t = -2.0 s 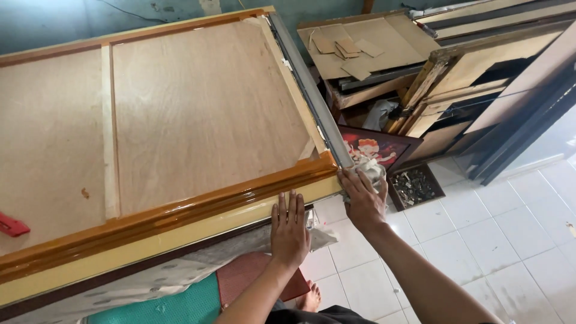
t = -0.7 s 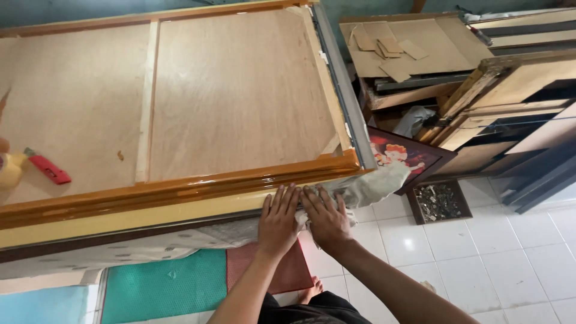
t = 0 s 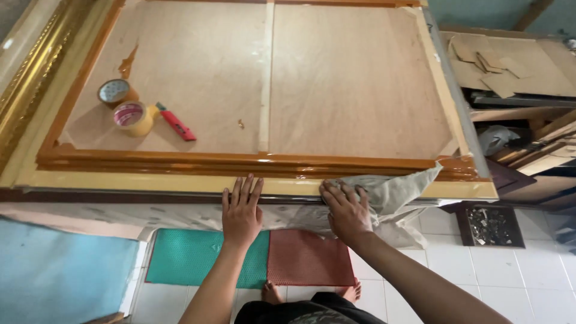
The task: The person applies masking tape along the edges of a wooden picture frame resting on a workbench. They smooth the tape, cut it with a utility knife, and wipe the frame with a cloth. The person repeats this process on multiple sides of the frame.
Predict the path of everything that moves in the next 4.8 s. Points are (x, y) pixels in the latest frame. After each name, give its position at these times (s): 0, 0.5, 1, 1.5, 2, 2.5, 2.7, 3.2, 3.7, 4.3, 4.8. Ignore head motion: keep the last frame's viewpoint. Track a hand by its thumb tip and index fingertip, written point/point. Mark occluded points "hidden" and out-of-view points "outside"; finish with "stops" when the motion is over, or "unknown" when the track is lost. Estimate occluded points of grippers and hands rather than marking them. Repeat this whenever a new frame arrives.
grey cloth rag: (389, 193) (265, 178) (171, 173) (119, 172) (119, 171) (182, 183) (216, 154) (213, 73) (213, 73) (213, 73) (240, 70)
yellow tape roll with pink core: (133, 119) (133, 119) (133, 119) (133, 119) (133, 119) (133, 119) (133, 119) (133, 122) (142, 107) (166, 114) (248, 104)
brown tape roll with white core: (117, 94) (117, 94) (117, 94) (117, 94) (117, 94) (117, 94) (117, 94) (117, 94) (117, 90) (156, 128) (224, 127)
red utility knife: (176, 123) (176, 123) (176, 123) (176, 123) (176, 123) (176, 123) (176, 123) (176, 119) (213, 120) (221, 126) (279, 72)
left hand: (253, 208)/(262, 180) (165, 212)/(158, 181) (89, 210)/(63, 180) (42, 214)/(16, 185) (37, 214)/(11, 184) (41, 195)/(28, 173) (64, 172)/(59, 152) (134, 137)/(132, 131) (134, 125)/(127, 118) (166, 133)/(166, 139) (255, 114)/(245, 121)
right hand: (332, 214)/(322, 187) (206, 210)/(186, 189) (104, 211)/(83, 188) (40, 208)/(24, 183) (43, 206)/(20, 177) (127, 182)/(131, 161) (180, 130)/(202, 121) (173, 103)/(191, 90) (202, 131)/(209, 136) (203, 130)/(207, 125) (265, 58)/(268, 62)

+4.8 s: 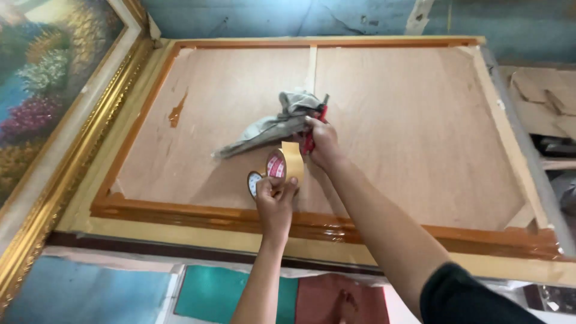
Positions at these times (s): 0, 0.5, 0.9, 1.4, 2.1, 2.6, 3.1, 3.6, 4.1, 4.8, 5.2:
grey cloth rag: (277, 123) (390, 126) stops
yellow tape roll with pink core: (284, 166) (449, 206) (525, 233) (454, 173) (452, 162) stops
brown tape roll with white core: (258, 184) (384, 202) (451, 238) (495, 222) (561, 209) (565, 171) (553, 118) (531, 106) (554, 113) (542, 144) (534, 144)
red utility knife: (317, 126) (494, 212) (550, 246) (467, 151) (470, 148) stops
left hand: (291, 178)/(280, 183) (467, 227)/(447, 225) (523, 265)/(498, 253) outside/(531, 231) outside outside outside outside outside outside/(571, 135) (568, 130)/outside
right hand: (303, 113)/(305, 116) (471, 200)/(466, 195) (534, 233)/(529, 228) (461, 165)/(456, 161) outside outside outside (569, 83)/(554, 73) (562, 96)/(559, 100) (483, 34)/(479, 35) (479, 42)/(473, 31)

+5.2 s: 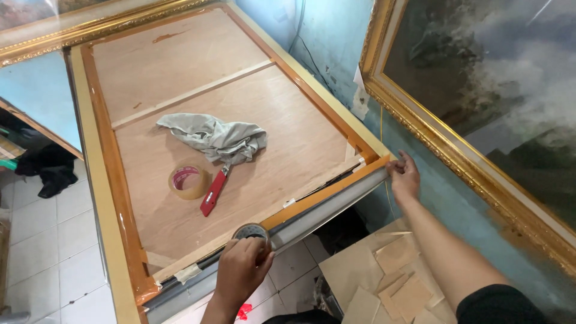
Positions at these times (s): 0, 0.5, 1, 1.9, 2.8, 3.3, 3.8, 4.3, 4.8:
brown tape roll with white core: (251, 239) (250, 244) (258, 252) (252, 248) (252, 248) (246, 254) (159, 307) (101, 320) (80, 316)
left hand: (270, 253)/(261, 257) (272, 257)/(265, 259) (280, 265)/(273, 265) (273, 259)/(266, 261) (274, 258)/(268, 260) (266, 278)/(250, 275) outside/(160, 316) outside outside
right hand: (388, 162)/(399, 151) (379, 160)/(389, 154) (390, 167)/(398, 163) (380, 161)/(386, 155) (380, 164)/(377, 158) (381, 164)/(378, 161) (391, 157)/(413, 159) (339, 210)/(342, 196) (201, 281)/(199, 270)

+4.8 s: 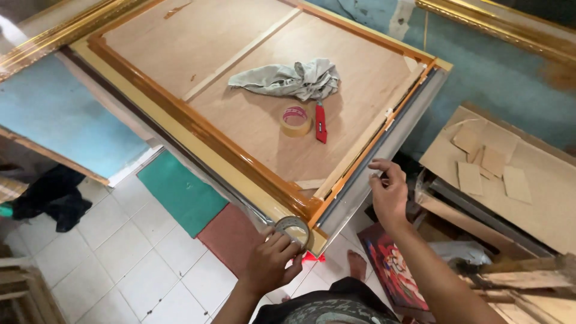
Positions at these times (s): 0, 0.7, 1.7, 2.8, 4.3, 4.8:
brown tape roll with white core: (292, 233) (295, 240) (291, 237) (283, 224) (283, 223) (238, 210)
red utility knife: (320, 122) (320, 122) (320, 122) (320, 121) (316, 239) (316, 247)
left hand: (300, 252)/(298, 253) (309, 261)/(302, 261) (305, 256)/(298, 257) (290, 243)/(287, 244) (294, 244)/(289, 241) (249, 223)/(245, 223)
right hand: (376, 175)/(370, 168) (351, 203)/(342, 199) (312, 222)/(294, 195) (320, 144)/(318, 137) (308, 249)/(319, 249) (307, 254)/(317, 259)

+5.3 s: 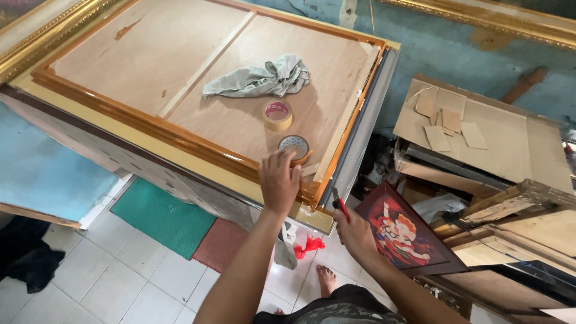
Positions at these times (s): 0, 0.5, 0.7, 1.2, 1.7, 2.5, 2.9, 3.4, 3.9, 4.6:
red utility knife: (342, 208) (342, 205) (343, 206) (343, 209) (346, 203) (345, 199) (348, 204) (354, 210) (360, 194) (378, 192)
left hand: (298, 165)/(295, 155) (312, 206)/(308, 205) (312, 208)/(310, 207) (320, 215)/(307, 208) (318, 206)/(315, 206) (326, 214)/(309, 210) (320, 216)/(313, 217) (325, 220)/(316, 224) (322, 208)/(311, 220) (348, 192)/(335, 204)
right hand: (337, 212)/(335, 224) (339, 209)/(334, 220) (338, 209)/(334, 220) (340, 212)/(336, 223) (341, 206)/(337, 218) (336, 196)/(334, 207) (340, 197)/(335, 208) (348, 203)/(347, 211) (350, 193)/(349, 198) (367, 187)/(363, 195)

